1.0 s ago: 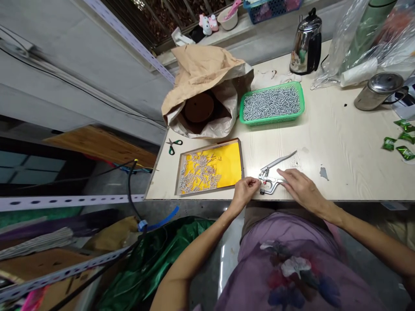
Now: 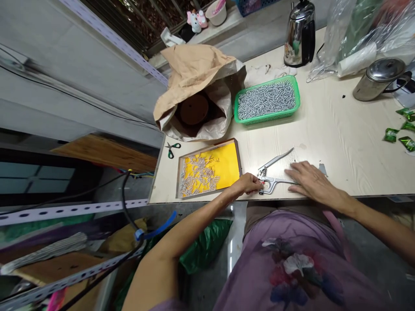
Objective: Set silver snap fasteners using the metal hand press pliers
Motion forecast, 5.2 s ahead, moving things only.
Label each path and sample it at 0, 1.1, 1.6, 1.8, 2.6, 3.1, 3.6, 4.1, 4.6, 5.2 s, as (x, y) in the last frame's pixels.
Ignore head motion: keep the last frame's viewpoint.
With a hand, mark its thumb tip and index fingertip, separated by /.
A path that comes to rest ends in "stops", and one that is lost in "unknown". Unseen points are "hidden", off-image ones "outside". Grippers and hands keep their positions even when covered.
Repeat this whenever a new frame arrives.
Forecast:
metal hand press pliers: (271, 176) (283, 174) (284, 175) (285, 174) (264, 181) (266, 163) (264, 176) (266, 175) (272, 174) (272, 173)
left hand: (266, 188)/(258, 190) (282, 183)/(284, 165) (284, 178)/(280, 175) (284, 176)/(279, 172) (294, 197)/(295, 185) (213, 172)/(214, 173) (208, 171)/(214, 173) (257, 181)/(255, 184) (267, 185)/(265, 189) (268, 185)/(266, 189)
right hand: (288, 185)/(284, 173) (287, 183)/(283, 165) (290, 172)/(290, 176) (289, 173)/(289, 173) (257, 178)/(258, 179) (252, 178)/(257, 181) (256, 87)/(252, 82) (284, 182)/(281, 180) (290, 176)/(291, 180) (286, 178)/(278, 153)

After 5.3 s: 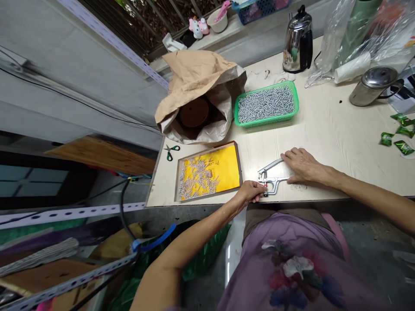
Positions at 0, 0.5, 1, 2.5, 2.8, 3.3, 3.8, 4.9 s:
metal hand press pliers: (272, 176) (285, 173) (289, 178) (269, 180) (269, 180) (269, 178) (271, 178) (274, 178)
left hand: (268, 188)/(265, 193) (283, 182)/(284, 167) (288, 181)/(287, 177) (208, 160)/(210, 160) (207, 159)/(212, 163) (257, 181)/(255, 183) (267, 186)/(263, 191) (264, 188)/(262, 191)
right hand: (286, 180)/(281, 159) (289, 182)/(286, 168) (292, 178)/(293, 179) (250, 155)/(249, 159) (267, 84)/(264, 86) (283, 177)/(280, 174) (290, 182)/(288, 186) (289, 181)/(287, 171)

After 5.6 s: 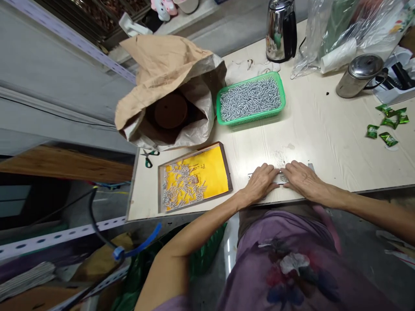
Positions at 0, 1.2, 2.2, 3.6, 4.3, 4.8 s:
metal hand press pliers: (279, 177) (259, 187) (263, 182) (261, 183) (261, 183) (271, 180)
left hand: (279, 184)/(280, 172) (286, 208)/(293, 203) (210, 182)/(214, 183) (259, 195)/(250, 202) (258, 194)/(250, 201) (272, 190)/(268, 178)
right hand: (283, 181)/(282, 174) (256, 184)/(256, 186) (257, 84)/(249, 76) (280, 186)/(281, 192) (276, 188)/(268, 161) (278, 185)/(275, 172)

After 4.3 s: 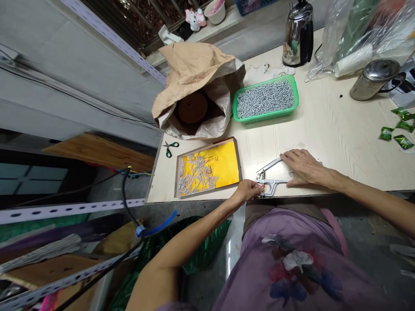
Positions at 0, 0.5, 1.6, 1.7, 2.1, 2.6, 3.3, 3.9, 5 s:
metal hand press pliers: (270, 177) (280, 175) (274, 167) (272, 169) (267, 178) (267, 173) (271, 172) stops
left hand: (266, 188)/(258, 194) (280, 186)/(277, 174) (290, 181)/(293, 170) (294, 188)/(296, 177) (293, 207)/(295, 200) (210, 169)/(210, 171) (205, 169)/(208, 172) (220, 167)/(221, 169) (268, 185)/(262, 187)
right hand: (284, 184)/(278, 157) (286, 181)/(284, 169) (296, 157)/(294, 157) (295, 151)/(294, 153) (265, 178)/(267, 181) (264, 136)/(262, 138) (291, 148)/(283, 150) (290, 165)/(285, 166) (295, 177)/(292, 183)

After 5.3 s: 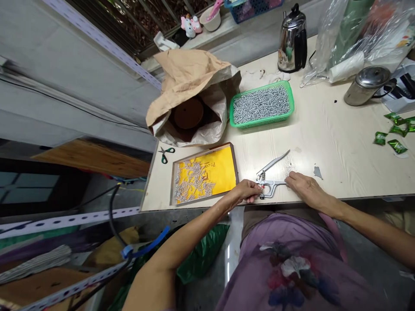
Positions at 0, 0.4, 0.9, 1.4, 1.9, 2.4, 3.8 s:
metal hand press pliers: (270, 178) (270, 179) (269, 181) (270, 183) (284, 178) (286, 183) (266, 185)
left hand: (267, 191)/(260, 195) (268, 192)/(259, 196) (266, 196)/(261, 200) (267, 196)/(261, 202) (286, 189)/(286, 166) (286, 185)/(281, 185) (287, 197)/(292, 189)
right hand: (292, 181)/(290, 189) (280, 159)/(276, 161) (274, 158)/(277, 163) (282, 186)/(279, 166) (290, 189)/(286, 170) (291, 181)/(290, 186) (255, 122)/(253, 126)

